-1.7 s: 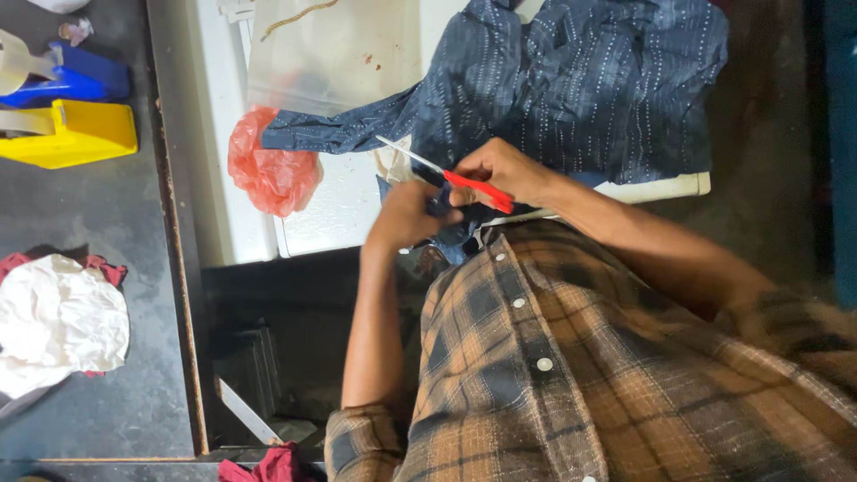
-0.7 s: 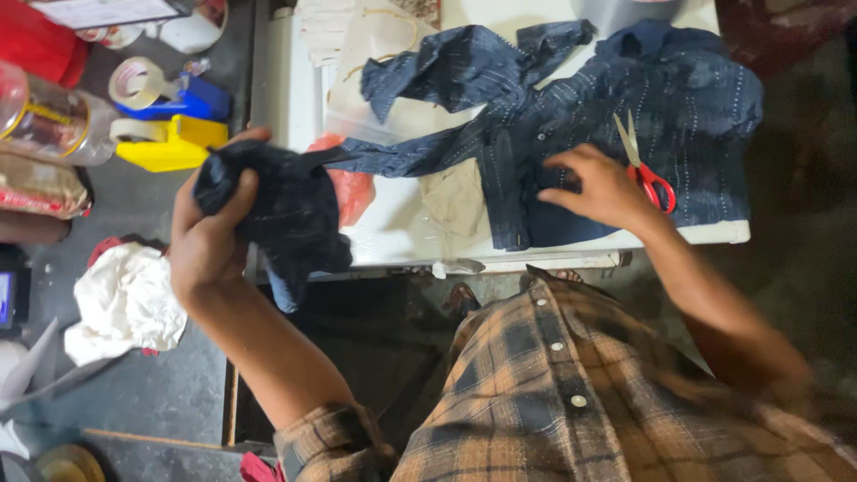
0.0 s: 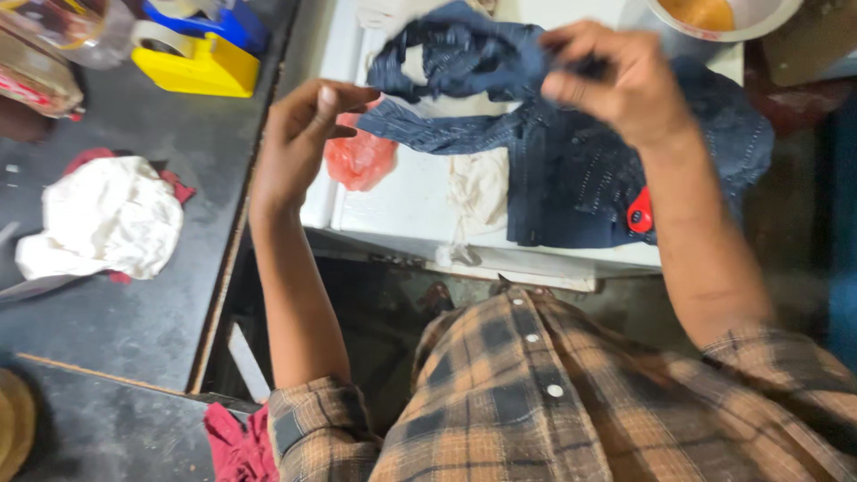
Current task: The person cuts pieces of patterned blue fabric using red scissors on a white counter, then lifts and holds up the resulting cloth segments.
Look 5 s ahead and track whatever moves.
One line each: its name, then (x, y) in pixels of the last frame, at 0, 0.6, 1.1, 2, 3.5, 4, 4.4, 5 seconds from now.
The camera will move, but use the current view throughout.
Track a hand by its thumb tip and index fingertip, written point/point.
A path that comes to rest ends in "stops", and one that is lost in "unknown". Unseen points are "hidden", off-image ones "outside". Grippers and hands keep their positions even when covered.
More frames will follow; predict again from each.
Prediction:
ragged blue patterned fabric piece: (462, 60) (484, 174) (462, 171) (480, 188) (453, 189) (462, 192) (477, 194) (417, 161)
left hand: (333, 98)/(359, 103) (427, 204)/(399, 204) (379, 153)/(380, 162) (400, 125)/(403, 136) (393, 116)/(395, 125) (405, 112)/(401, 114) (424, 98)/(418, 104) (339, 138)/(341, 138)
right hand: (551, 90)/(557, 75) (538, 250)/(540, 244) (507, 244)/(509, 246) (536, 230)/(545, 225) (439, 192)/(450, 205) (443, 193)/(455, 206) (462, 181)/(474, 195) (396, 193)/(410, 196)

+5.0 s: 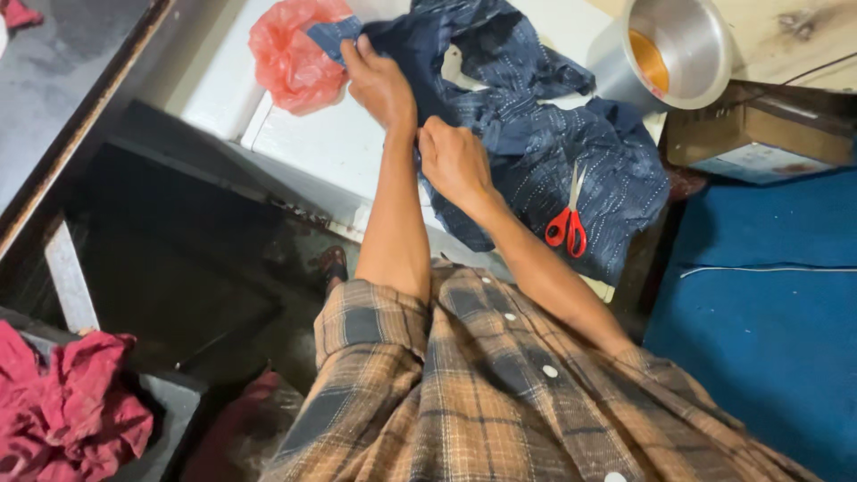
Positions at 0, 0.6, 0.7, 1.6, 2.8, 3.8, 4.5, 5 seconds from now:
red-handled scissors: (570, 214) (570, 214) (570, 214) (586, 214) (560, 267) (534, 224) (534, 221) (525, 224)
ragged blue patterned fabric piece: (428, 107) (423, 152) (451, 160) (573, 136) (548, 141) (531, 154) (520, 162) (516, 168)
left hand: (363, 38)/(361, 40) (358, 20)/(357, 33) (384, 12)/(376, 38) (552, 153)/(549, 156) (516, 156)/(525, 149) (523, 184)/(532, 183) (533, 182)/(526, 187) (530, 193)/(527, 197)
right hand: (420, 130)/(430, 140) (436, 138)/(432, 148) (478, 139)/(473, 144) (590, 228)/(598, 222) (603, 283)/(557, 261) (558, 239)/(535, 227) (554, 235)/(536, 226) (551, 238)/(531, 234)

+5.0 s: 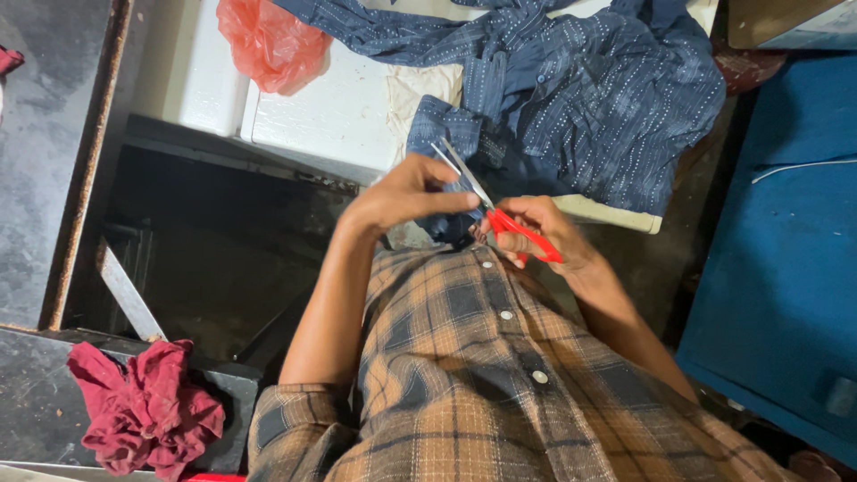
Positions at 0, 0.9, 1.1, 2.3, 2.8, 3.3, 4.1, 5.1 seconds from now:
red-handled scissors: (494, 212) (655, 181) (663, 193) hidden (646, 39) (612, 88) (520, 129) (713, 102)
ragged blue patterned fabric piece: (453, 167) hidden hidden hidden hidden hidden outside outside
blue dotted fabric panel: (623, 107) (623, 107) (623, 107) hidden outside (67, 44) (7, 145) (7, 145)
left hand: (470, 195)/(472, 196) outside outside (388, 26)/outside outside unknown
right hand: (499, 241)/(488, 231) (622, 182)/(625, 180) (620, 195)/(627, 192) unknown

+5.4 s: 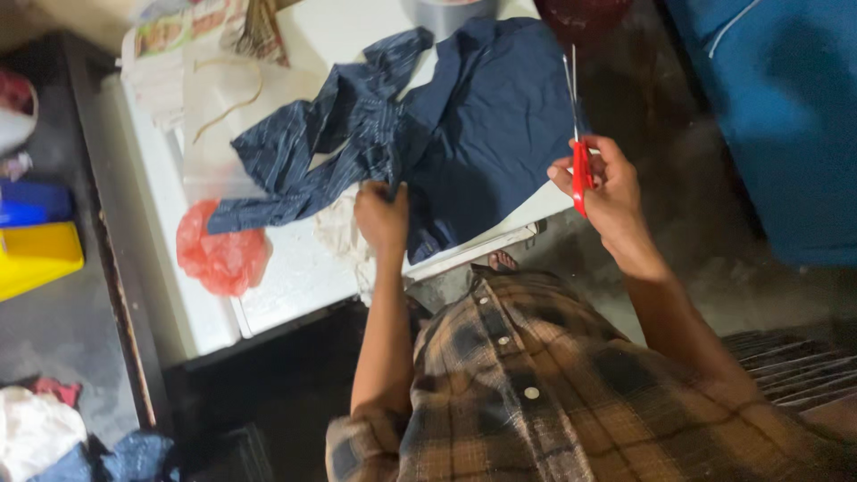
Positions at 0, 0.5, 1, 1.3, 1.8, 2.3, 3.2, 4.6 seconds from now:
red-handled scissors: (578, 145) (636, 96) (435, 170) (448, 152) (473, 121) (494, 122) (464, 174) (464, 174)
dark blue shirt remnant: (469, 141) (496, 132) (390, 328) (351, 295) (345, 261) stops
blue patterned sleeve piece: (328, 114) (328, 114) (328, 114) (328, 114) (302, 107) (393, 109) (424, 137) (388, 156)
left hand: (403, 186)/(376, 190) (284, 177)/(265, 137) (270, 394)/(276, 356) (214, 284)/(201, 278) (204, 114)/(197, 133) (457, 240)/(449, 221) (464, 216)/(444, 188) (358, 225)/(353, 232)
right hand: (548, 175)/(567, 145) (573, 129)/(591, 100) (442, 191)/(433, 142) (467, 167)/(462, 127) (483, 137)/(497, 98) (503, 137)/(530, 103) (472, 174)/(473, 169) (406, 226)/(405, 229)

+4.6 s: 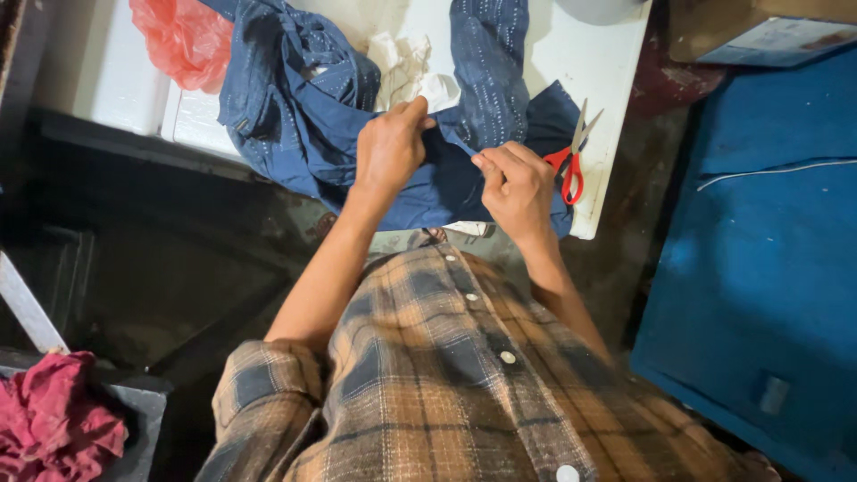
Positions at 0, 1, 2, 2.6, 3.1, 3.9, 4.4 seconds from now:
blue patterned sleeve piece: (485, 87) (450, 114) (386, 149) (425, 186) (410, 180) (548, 193) (567, 203)
left hand: (428, 122)/(419, 124) (364, 21)/(363, 37) (359, 70)/(335, 92) (389, 147)/(366, 150) (247, 175)/(235, 186) (478, 200)/(472, 198) (541, 189)/(526, 183)
right hand: (484, 158)/(483, 159) (432, 201)/(444, 210) (425, 138)/(433, 129) (426, 153)/(411, 144) (529, 125)/(535, 120) (597, 140)/(588, 141) (651, 170)/(636, 176)

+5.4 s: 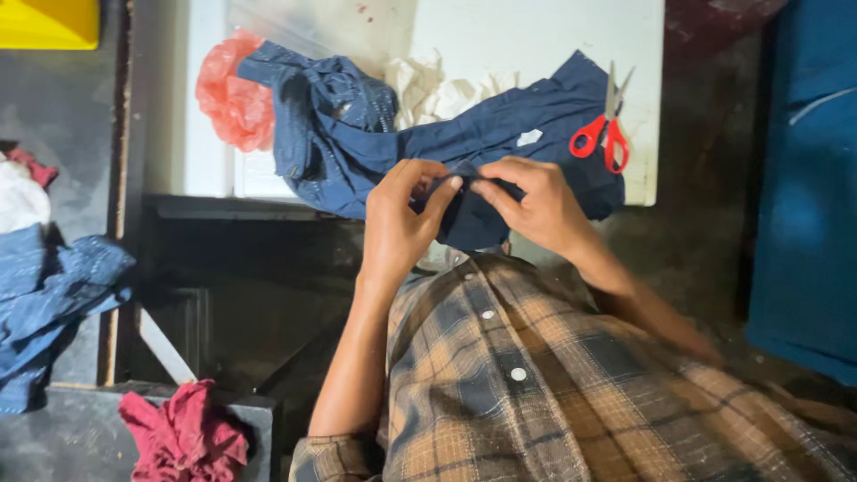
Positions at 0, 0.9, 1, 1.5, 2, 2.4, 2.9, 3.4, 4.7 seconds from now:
red-handled scissors: (607, 123) (607, 123) (607, 123) (607, 123) (607, 123) (607, 123) (630, 119) (616, 120) (584, 118)
blue patterned sleeve piece: (469, 212) (458, 208) (450, 207) (418, 193) (422, 178) (481, 131) (498, 146) (501, 157) (510, 140)
left hand: (459, 183)/(447, 178) (407, 186)/(408, 185) (354, 181)/(362, 183) (236, 185)/(245, 197) (359, 205)/(363, 199) (409, 170)/(404, 181) (419, 204)/(414, 187) (460, 217)/(461, 205) (500, 188)/(492, 168)
right hand: (478, 187)/(484, 172) (503, 190)/(507, 188) (531, 178)/(524, 185) (529, 170)/(542, 173) (439, 197)/(452, 139) (552, 118)/(579, 77) (608, 156)/(621, 145) (596, 155)/(629, 125) (541, 182)/(542, 151)

